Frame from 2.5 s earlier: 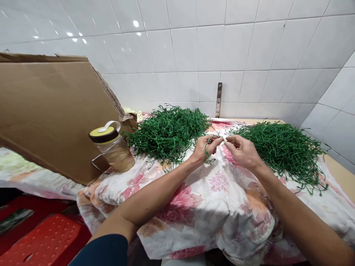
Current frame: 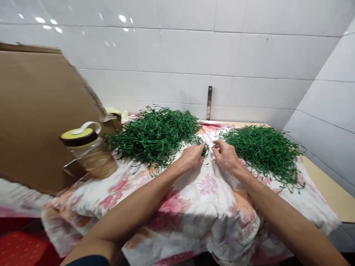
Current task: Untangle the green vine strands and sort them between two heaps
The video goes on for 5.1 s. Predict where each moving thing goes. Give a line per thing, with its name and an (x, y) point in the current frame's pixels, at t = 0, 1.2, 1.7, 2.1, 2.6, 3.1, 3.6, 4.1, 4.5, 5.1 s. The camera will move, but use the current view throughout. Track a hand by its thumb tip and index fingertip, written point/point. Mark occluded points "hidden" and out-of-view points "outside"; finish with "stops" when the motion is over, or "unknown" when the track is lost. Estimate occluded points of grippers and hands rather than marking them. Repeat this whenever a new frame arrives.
small tangle of green vine strands: (203, 149) (209, 138) (209, 136) (204, 144) (212, 149) (210, 147) (209, 147) (208, 146) (206, 145) (207, 140)
left hand: (201, 157)/(204, 152) (194, 129)/(191, 134) (185, 131)/(186, 132) (189, 136)/(190, 140) (208, 151)/(213, 144) (207, 144)/(208, 143) (206, 146)/(209, 144) (209, 149)/(208, 143) (198, 150)/(202, 147) (203, 135)/(204, 136)
right hand: (213, 149)/(211, 143) (221, 139)/(223, 142) (238, 132)/(237, 135) (227, 138)/(227, 141) (222, 139)/(221, 143) (219, 140)/(219, 142) (210, 144)/(209, 149) (219, 141)/(218, 143) (219, 142)/(218, 144) (221, 142)/(220, 146)

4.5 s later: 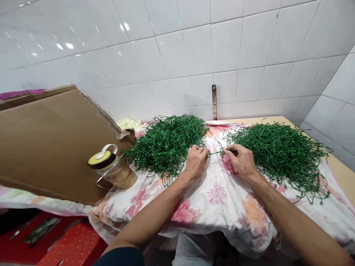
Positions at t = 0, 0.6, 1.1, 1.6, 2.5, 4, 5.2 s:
small tangle of green vine strands: (214, 154) (214, 150) (213, 158) (209, 141) (214, 142) stops
left hand: (206, 158)/(210, 154) (209, 145)/(211, 145) (208, 150)/(209, 151) (208, 152)/(208, 152) (206, 155)/(207, 144) (200, 149)/(205, 137) (209, 121)/(215, 131)
right hand: (227, 150)/(226, 151) (229, 151)/(228, 154) (237, 137)/(237, 140) (216, 110)/(219, 114) (221, 113)/(222, 117) (226, 128)/(224, 129) (229, 129)/(225, 130)

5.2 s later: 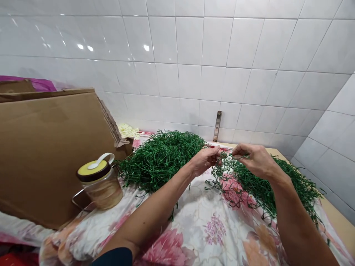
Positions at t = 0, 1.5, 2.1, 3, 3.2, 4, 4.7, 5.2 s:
small tangle of green vine strands: (222, 170) (218, 171) (228, 164) (219, 178) (215, 184) (210, 183) (213, 194) (213, 196)
left hand: (221, 147)/(224, 156) (227, 151)/(223, 150) (231, 161)/(231, 159) (232, 162)/(230, 166) (234, 164)/(232, 169) (227, 160)/(227, 161) (222, 179)/(221, 183) (222, 182)/(223, 185)
right hand: (238, 157)/(234, 158) (230, 159)/(229, 160) (235, 159)/(233, 160) (237, 161)/(235, 161) (241, 155)/(239, 157) (236, 150)/(234, 149) (224, 180)/(223, 183) (227, 182)/(226, 184)

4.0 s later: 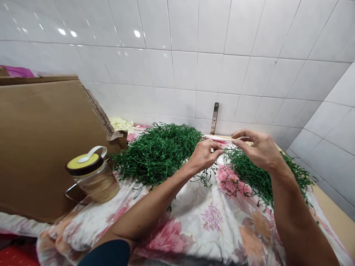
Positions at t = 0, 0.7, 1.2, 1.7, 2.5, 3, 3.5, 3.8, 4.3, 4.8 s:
small tangle of green vine strands: (207, 174) (210, 184) (210, 186) (209, 187) (209, 188) (208, 188) (209, 188) (210, 187) (210, 187) (211, 185)
left hand: (224, 151)/(224, 153) (219, 170)/(218, 174) (219, 173)/(220, 176) (219, 173)/(221, 170) (218, 173)/(219, 175) (219, 174)/(220, 173) (218, 175)/(219, 175) (217, 175)/(219, 175) (217, 174)/(218, 174) (216, 177)/(215, 176)
right hand: (233, 141)/(231, 140) (221, 171)/(220, 173) (224, 173)/(223, 175) (222, 169)/(222, 174) (222, 177)/(220, 178) (222, 170)/(225, 176) (221, 173)/(222, 176) (221, 174)/(223, 179) (220, 177)/(225, 182) (221, 178)/(221, 181)

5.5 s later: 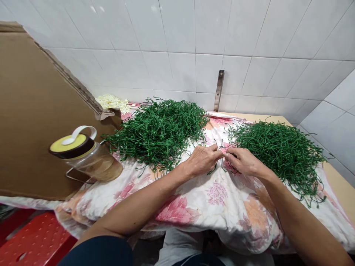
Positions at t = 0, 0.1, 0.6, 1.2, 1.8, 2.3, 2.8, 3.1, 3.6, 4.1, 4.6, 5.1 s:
small tangle of green vine strands: (215, 165) (214, 165) (211, 164) (213, 165) (212, 165) (211, 165) (205, 166) (205, 165) (205, 167) (207, 166) (205, 169) (204, 169)
left hand: (216, 157)/(220, 157) (214, 156)/(219, 158) (221, 148)/(219, 152) (225, 150)/(224, 155) (225, 148)/(223, 154) (221, 151)/(222, 153) (220, 143)/(219, 147) (223, 147)/(223, 146) (226, 151)/(223, 149) (226, 150)/(223, 149) (221, 151)/(223, 152) (222, 151)/(218, 154)
right hand: (224, 153)/(231, 163) (224, 153)/(232, 162) (243, 140)/(244, 138) (227, 152)/(224, 150) (224, 152)/(224, 152) (226, 151)/(225, 158) (254, 134)/(253, 133) (250, 136)/(246, 133) (224, 154)/(222, 148) (224, 152)/(221, 148) (225, 151)/(227, 154) (226, 152)/(222, 150)

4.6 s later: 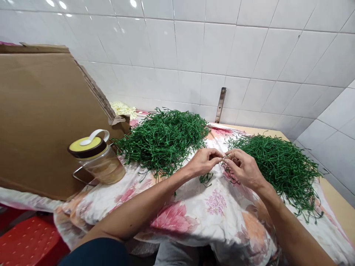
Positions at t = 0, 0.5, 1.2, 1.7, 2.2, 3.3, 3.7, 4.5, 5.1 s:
right hand: (226, 160)/(228, 163) (226, 161)/(223, 159) (223, 162)/(221, 166) (223, 162)/(221, 164) (223, 163)/(220, 166) (261, 144)/(259, 140) (245, 156)/(236, 154) (227, 158)/(225, 160) (226, 159)/(223, 159)

